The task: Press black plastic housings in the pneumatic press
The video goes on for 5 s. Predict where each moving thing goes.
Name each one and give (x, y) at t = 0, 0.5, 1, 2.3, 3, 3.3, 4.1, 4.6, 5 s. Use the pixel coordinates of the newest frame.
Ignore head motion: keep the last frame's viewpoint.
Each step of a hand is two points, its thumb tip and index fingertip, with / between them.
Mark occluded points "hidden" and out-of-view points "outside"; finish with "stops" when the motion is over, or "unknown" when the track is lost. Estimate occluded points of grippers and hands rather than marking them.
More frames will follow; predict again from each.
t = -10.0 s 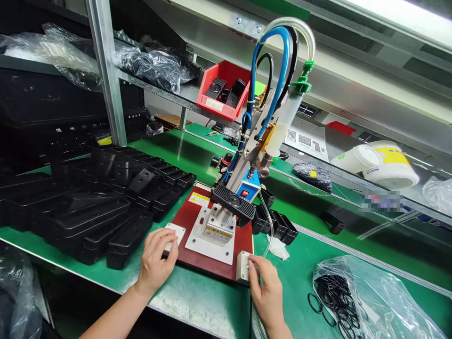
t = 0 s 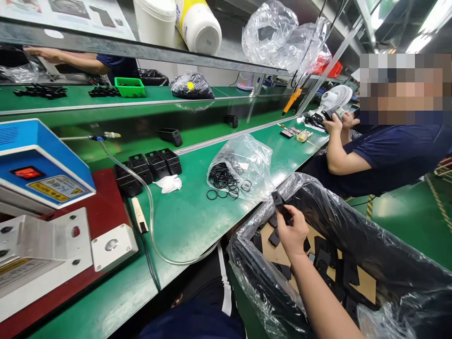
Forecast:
black plastic housing shell: (282, 207) (66, 290) outside outside outside outside outside outside hidden
right hand: (279, 211)/(284, 207) (104, 285)/(72, 302) outside outside outside outside outside outside unknown

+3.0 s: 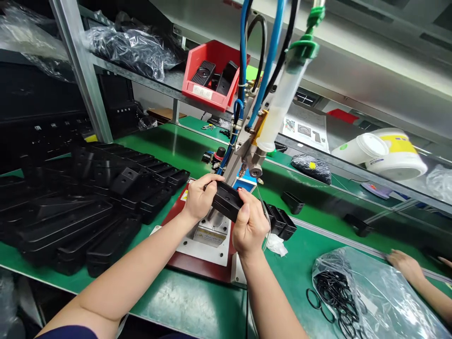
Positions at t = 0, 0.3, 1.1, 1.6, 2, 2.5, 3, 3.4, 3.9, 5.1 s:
black plastic housing shell: (227, 201) (228, 201) (227, 198) (228, 200) (236, 204) (244, 300) (256, 283) (267, 272) (253, 278) (271, 287)
black ribbed cover plate: hidden hidden hidden hidden hidden hidden hidden hidden (241, 272) (232, 289)
left hand: (214, 182)/(224, 181) (213, 182)/(220, 181) (219, 186)/(229, 184) (218, 184)/(223, 180) (214, 186)/(220, 185) (272, 333)/(262, 276) (286, 309)/(263, 265) (262, 299)/(254, 258) (251, 293)/(243, 262) (230, 275)/(240, 272)
right hand: (245, 207)/(237, 192) (248, 205)/(237, 191) (238, 198)/(235, 186) (236, 204)/(243, 186) (249, 224)/(260, 198) (270, 322)/(273, 263) (246, 303)/(273, 280) (253, 293)/(268, 267) (249, 297)/(260, 263) (271, 295)/(280, 258)

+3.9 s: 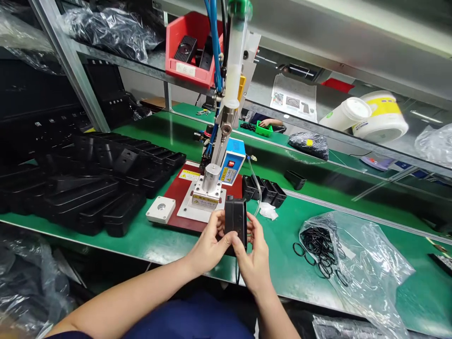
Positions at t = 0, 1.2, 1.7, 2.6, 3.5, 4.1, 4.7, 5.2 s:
black plastic housing shell: (238, 224) (253, 230) (229, 260) (231, 261) (240, 254) (239, 256) (239, 264) (239, 276)
black ribbed cover plate: (230, 222) (222, 235) (215, 266) (219, 259) (228, 253) (229, 256) (228, 265) hidden
left hand: (235, 231)/(230, 215) (219, 223)/(230, 224) (222, 232)/(237, 240) (234, 258)/(244, 239) (237, 284)/(240, 240) (239, 286)/(238, 240) (236, 295)/(238, 253) (233, 300)/(238, 250)
right hand: (235, 236)/(245, 215) (252, 234)/(262, 210) (247, 251)/(221, 241) (246, 262)/(217, 241) (246, 245)/(258, 222) (235, 247)/(243, 229) (237, 256)/(244, 244) (252, 242)/(235, 248)

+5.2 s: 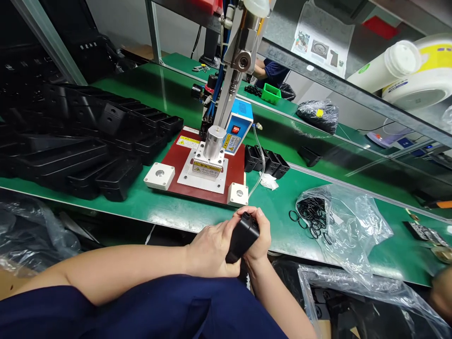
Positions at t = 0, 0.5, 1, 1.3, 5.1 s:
black plastic housing shell: (243, 237) (249, 213) (243, 203) (243, 206) hidden
left hand: (235, 256)/(242, 215) (246, 221)/(249, 202) (239, 198)/(244, 196) (236, 178)/(247, 188) unknown
right hand: (258, 209)/(240, 214) (275, 196)/(255, 196) (242, 210)/(259, 190) (252, 207)/(261, 185) (241, 178)/(240, 172)

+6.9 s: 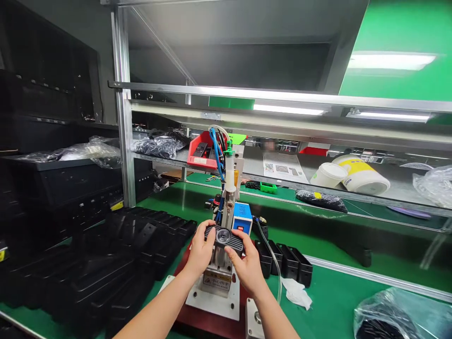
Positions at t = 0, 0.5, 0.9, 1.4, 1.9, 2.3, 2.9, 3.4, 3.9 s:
left hand: (214, 226)/(215, 223) (218, 221)/(220, 220) (214, 225)/(217, 224) (213, 225)/(216, 223) (209, 230)/(213, 226) (200, 248)/(198, 233) (188, 305)/(195, 301) (189, 306)/(197, 304) (188, 306)/(197, 306)
right hand: (228, 244)/(231, 231) (231, 239)/(233, 230) (230, 244)/(230, 232) (229, 245)/(231, 232) (230, 245)/(229, 234) (274, 263)/(275, 248) unknown

